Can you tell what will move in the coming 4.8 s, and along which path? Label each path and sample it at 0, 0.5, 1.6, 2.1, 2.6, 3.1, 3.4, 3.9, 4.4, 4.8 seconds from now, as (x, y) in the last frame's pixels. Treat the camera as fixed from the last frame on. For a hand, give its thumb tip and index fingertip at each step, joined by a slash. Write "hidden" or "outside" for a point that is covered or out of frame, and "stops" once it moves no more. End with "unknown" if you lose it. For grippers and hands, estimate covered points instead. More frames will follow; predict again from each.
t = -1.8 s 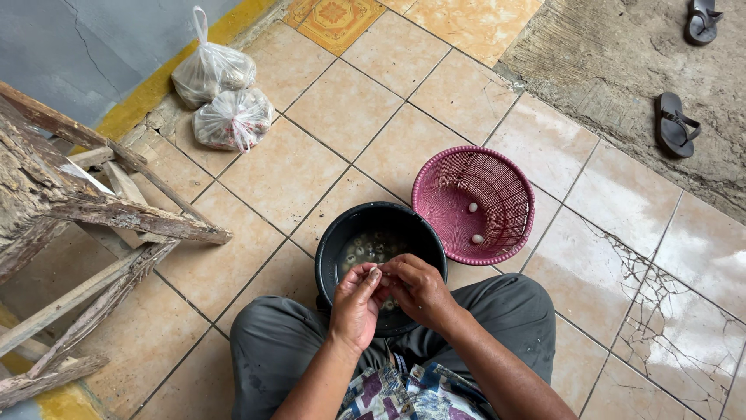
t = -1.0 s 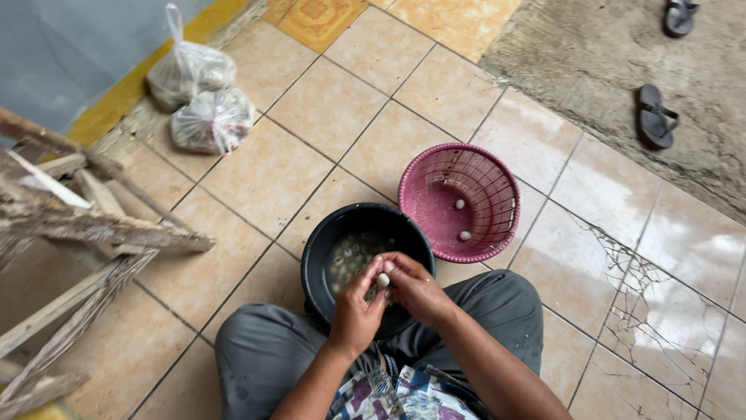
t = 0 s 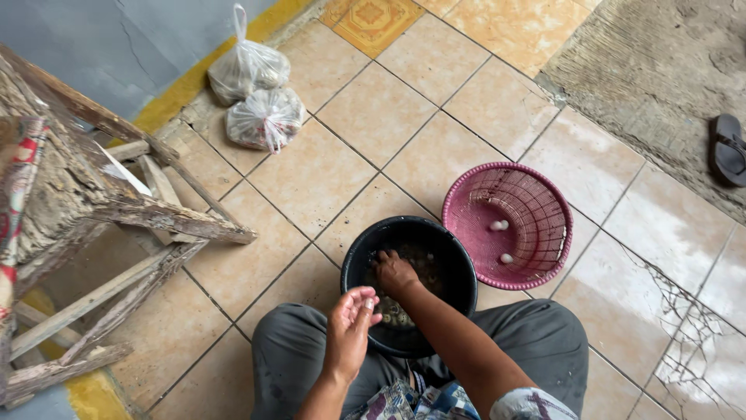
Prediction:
left hand: (369, 301)/(373, 291) (395, 295)/(401, 290) (364, 283)/(362, 284) (349, 263)/(331, 257) (356, 257)/(351, 252) (408, 281)/(410, 265) (422, 288)/(422, 273) (416, 293)/(419, 277) stops
right hand: (374, 269)/(370, 262) (396, 323)/(399, 316) (380, 305)/(378, 294) (367, 322)/(363, 318) (367, 309)/(374, 303) (425, 281)/(421, 265) (435, 289)/(430, 280) (429, 286)/(434, 278) (426, 289)/(426, 277) (427, 287)/(433, 277)

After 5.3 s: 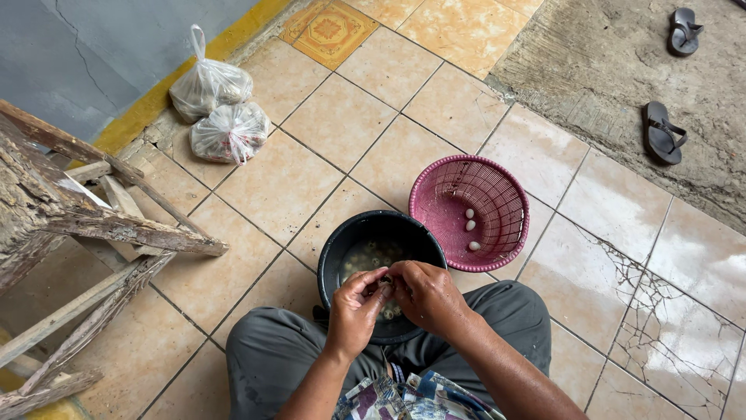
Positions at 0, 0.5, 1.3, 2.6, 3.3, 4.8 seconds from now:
left hand: (388, 288)/(390, 269) (386, 288)/(392, 272) (385, 286)/(389, 267) (377, 283)/(384, 271) (390, 289)/(388, 275) (371, 278)/(382, 266)
right hand: (393, 282)/(392, 271) (399, 285)/(400, 279) (396, 277)/(394, 271) (410, 260)/(410, 257) (395, 284)/(394, 272) (407, 265)/(402, 253)

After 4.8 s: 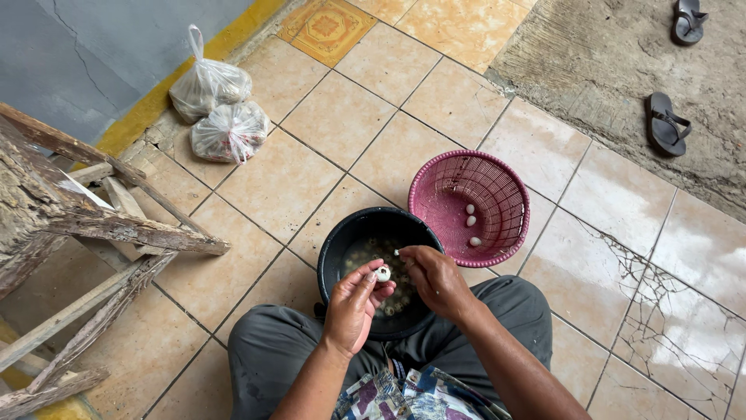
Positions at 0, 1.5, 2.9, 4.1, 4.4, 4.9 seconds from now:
left hand: (371, 275)/(382, 262) (374, 279)/(375, 266) (375, 273)/(382, 262) (386, 283)/(390, 272) (383, 282)/(390, 272) (374, 275)/(379, 269)
right hand: (406, 261)/(401, 249) (402, 265)/(400, 258) (413, 264)/(404, 259) (397, 272)/(394, 265) (398, 275)/(393, 277) (389, 288)/(389, 271)

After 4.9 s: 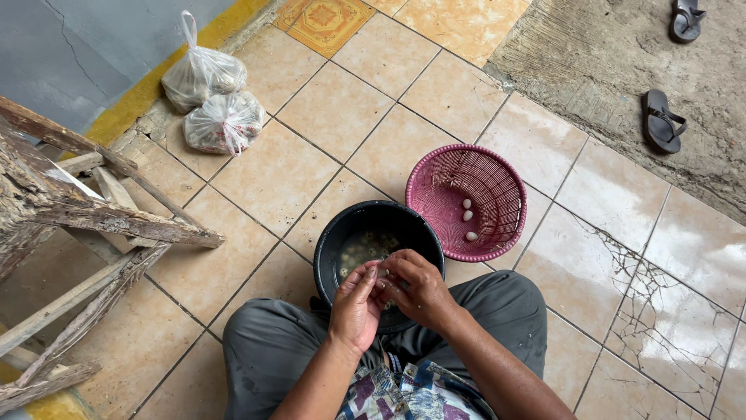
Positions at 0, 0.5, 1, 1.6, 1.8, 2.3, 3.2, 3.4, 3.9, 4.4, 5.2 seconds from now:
small quail egg: (380, 273) (381, 272) (381, 276) (367, 269) (371, 272) (434, 237) (459, 218) stops
small quail egg: hidden hidden hidden hidden hidden hidden hidden hidden (377, 265) (390, 261) (396, 247)
left hand: (370, 269)/(375, 263) (377, 274)/(376, 263) (376, 274)/(383, 263) (357, 269)/(367, 262) (368, 269)/(369, 259) (362, 278)/(357, 263) (356, 280)/(359, 272) (370, 275)/(373, 268) (375, 269)/(374, 255) (394, 266)/(390, 256) (383, 247)/(392, 238)
right hand: (385, 283)/(386, 265) (396, 273)/(391, 263) (386, 286)/(389, 274) (392, 288)/(395, 278) (395, 273)/(391, 252) (448, 232)/(439, 228) (358, 289)/(364, 287) (370, 305)/(374, 303) (381, 265)/(376, 260) (402, 266)/(401, 255) (426, 250)/(423, 245)

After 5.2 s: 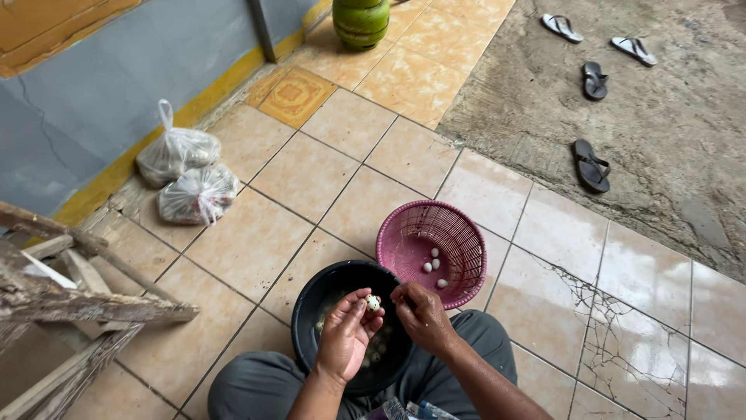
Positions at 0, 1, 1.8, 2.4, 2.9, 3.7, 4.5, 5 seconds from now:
small quail egg: (373, 302) (360, 325) (368, 325) (358, 324) (366, 334) (362, 328) (368, 331) (367, 334)
left hand: (360, 303)/(368, 293) (355, 333)/(360, 315) (371, 335)/(370, 320) (348, 331)/(352, 314) (364, 336)/(367, 325) (354, 334)/(359, 320) (364, 334)/(366, 319) (359, 339)/(367, 324)
right hand: (401, 302)/(398, 297) (377, 314)/(376, 306) (377, 322)/(373, 312) (382, 321)/(370, 313) (375, 336)/(365, 322) (383, 308)/(375, 300) (375, 324)/(369, 316) (378, 322)/(375, 320)

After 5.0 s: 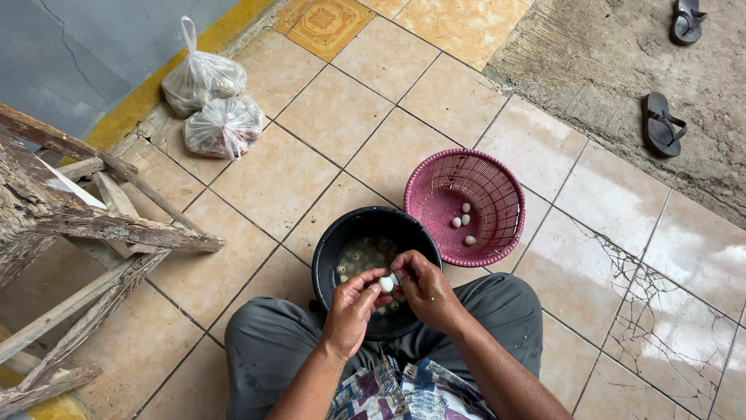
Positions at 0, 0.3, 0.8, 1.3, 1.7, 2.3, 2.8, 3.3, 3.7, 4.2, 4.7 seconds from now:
small quail egg: (386, 283) (382, 281) (386, 280) (384, 280) (376, 279) (380, 282) (378, 280) (446, 246) (451, 213) stops
left hand: (378, 287)/(387, 274) (370, 280)/(376, 273) (375, 283)/(379, 273) (373, 276)/(383, 268) (368, 279)/(378, 265) (383, 284)/(385, 272) (379, 284)/(376, 255) (372, 291)/(366, 270) (353, 278)/(354, 268) (344, 280)/(350, 275) (353, 278)/(359, 273)
right hand: (399, 273)/(396, 270) (407, 267)/(399, 260) (395, 275)/(391, 263) (399, 276)/(395, 265) (413, 262)/(404, 253) (394, 284)/(387, 274) (412, 261)/(406, 249) (443, 242)/(439, 238) (423, 237)/(427, 230) (374, 298)/(377, 294) (366, 296)/(367, 280)

